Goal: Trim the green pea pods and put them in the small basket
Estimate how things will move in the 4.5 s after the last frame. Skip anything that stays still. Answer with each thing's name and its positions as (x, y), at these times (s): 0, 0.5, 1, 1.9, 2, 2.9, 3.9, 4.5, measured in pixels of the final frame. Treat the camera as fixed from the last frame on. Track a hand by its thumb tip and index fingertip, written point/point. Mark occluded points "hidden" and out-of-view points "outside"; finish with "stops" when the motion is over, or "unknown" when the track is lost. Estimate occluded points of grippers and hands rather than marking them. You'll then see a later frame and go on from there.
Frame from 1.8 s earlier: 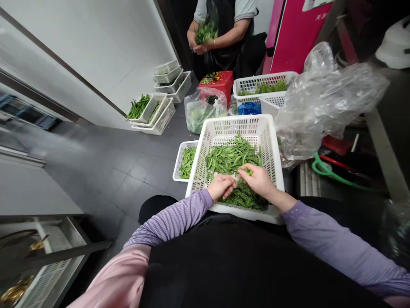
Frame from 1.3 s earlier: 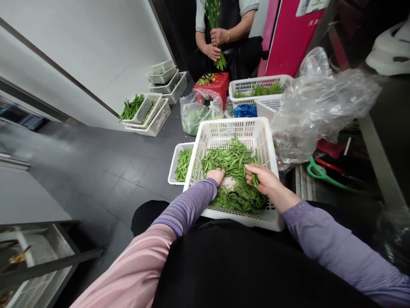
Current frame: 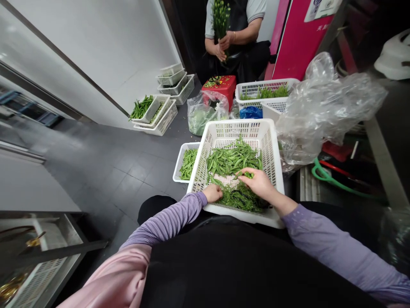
handful of green pea pods: (247, 175) (235, 186) (272, 164) (255, 179) (254, 179) (250, 184) (251, 194) (245, 179)
left hand: (224, 195)/(224, 196) (232, 185)/(227, 187) (220, 188)/(224, 184) (218, 180)/(219, 179) (219, 180)/(219, 177) (235, 185)/(235, 189) (217, 183)/(223, 170) (237, 180)/(238, 185)
right hand: (238, 177)/(238, 176) (237, 185)/(233, 181) (264, 153)/(264, 154) (247, 171)/(245, 169) (243, 171)/(244, 170) (239, 176)/(239, 177) (237, 188)/(237, 189) (236, 185)/(237, 184)

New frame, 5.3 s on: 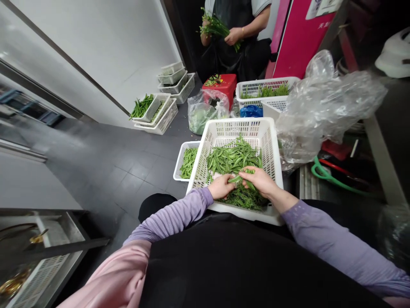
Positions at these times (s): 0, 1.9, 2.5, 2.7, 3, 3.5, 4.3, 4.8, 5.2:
handful of green pea pods: (249, 174) (272, 164) (243, 178) (244, 180) (243, 185) (256, 175) (247, 171) (267, 166) (263, 169)
left hand: (236, 187)/(238, 185) (216, 188)/(221, 184) (231, 186)/(229, 184) (238, 188)/(233, 186) (235, 186)/(236, 186) (224, 199)/(226, 198) (230, 179)/(225, 180) (232, 185)/(230, 184) unknown
right hand: (237, 175)/(240, 173) (266, 153)/(263, 153) (234, 181)/(237, 179) (234, 184)/(237, 183) (239, 185)/(239, 183) (242, 174)/(247, 176) (241, 175)/(238, 168) (265, 153)/(266, 157) (258, 157)/(256, 156)

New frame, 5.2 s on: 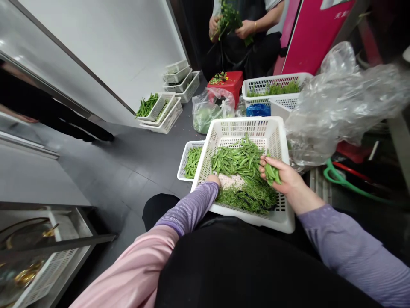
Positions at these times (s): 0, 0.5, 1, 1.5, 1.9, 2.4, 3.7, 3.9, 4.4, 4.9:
handful of green pea pods: (272, 173) (250, 176) (252, 176) (251, 180) (253, 179) (260, 179) (265, 175) (263, 180) (256, 187) (251, 194)
right hand: (267, 159)/(264, 158) (241, 179)/(242, 177) (244, 180)/(244, 179) (245, 183)/(242, 182) (243, 184)/(242, 182) (253, 172)/(252, 168) (262, 159)/(265, 161) (249, 170)/(252, 168) (245, 175)/(246, 177) (241, 186)/(244, 187)

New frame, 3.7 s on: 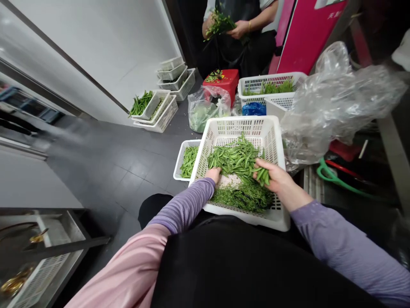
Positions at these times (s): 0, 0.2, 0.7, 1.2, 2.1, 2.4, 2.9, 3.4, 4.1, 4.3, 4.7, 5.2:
handful of green pea pods: (262, 175) (259, 180) (252, 187) (248, 194) (245, 190) (266, 172) (251, 181) (246, 180) (244, 187) (243, 189) (256, 174) (239, 195)
left hand: (220, 174)/(221, 171) (225, 170)/(224, 171) (241, 186)/(239, 190) (231, 187)/(230, 191) (233, 193)/(233, 199) (218, 193)/(219, 191) (227, 178)/(224, 179) (237, 190)/(233, 188) (234, 189)/(234, 195) (234, 188)/(233, 195) (229, 199)/(230, 193) (231, 194)/(227, 197)
right hand: (258, 159)/(262, 161) (246, 170)/(249, 168) (241, 175)/(243, 177) (238, 187)/(241, 187) (238, 196)/(237, 194) (260, 161)/(259, 162) (240, 175)/(242, 174) (237, 183)/(237, 181) (239, 187)/(235, 188) (239, 188)/(235, 188) (245, 174)/(245, 171) (239, 190)/(234, 191)

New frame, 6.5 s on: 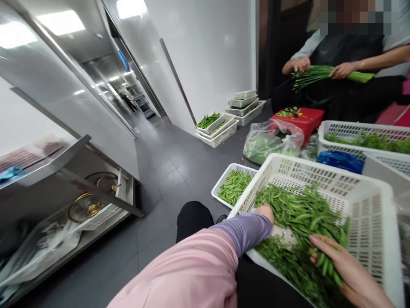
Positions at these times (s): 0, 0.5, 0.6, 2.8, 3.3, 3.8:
handful of green pea pods: (327, 261) (325, 260) (316, 256) (333, 263) (307, 278) (354, 256)
right hand: (309, 241)/(312, 236) (307, 237)/(307, 236) (303, 242)/(302, 240) (313, 262)/(311, 246) (300, 262)/(295, 256) (353, 236)/(345, 230)

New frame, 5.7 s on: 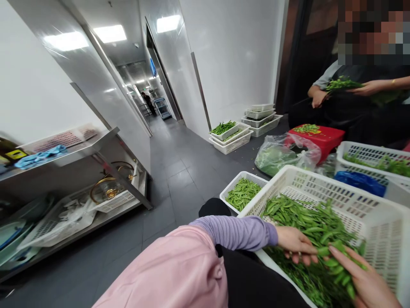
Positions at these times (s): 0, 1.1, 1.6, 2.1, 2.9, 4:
handful of green pea pods: hidden (396, 272) (358, 265) (326, 259) (341, 254) hidden
left hand: (314, 257)/(314, 258) (269, 234)/(272, 231) (283, 231)/(284, 231) (311, 251)/(313, 252) (299, 245)/(295, 246) (278, 252)/(279, 255)

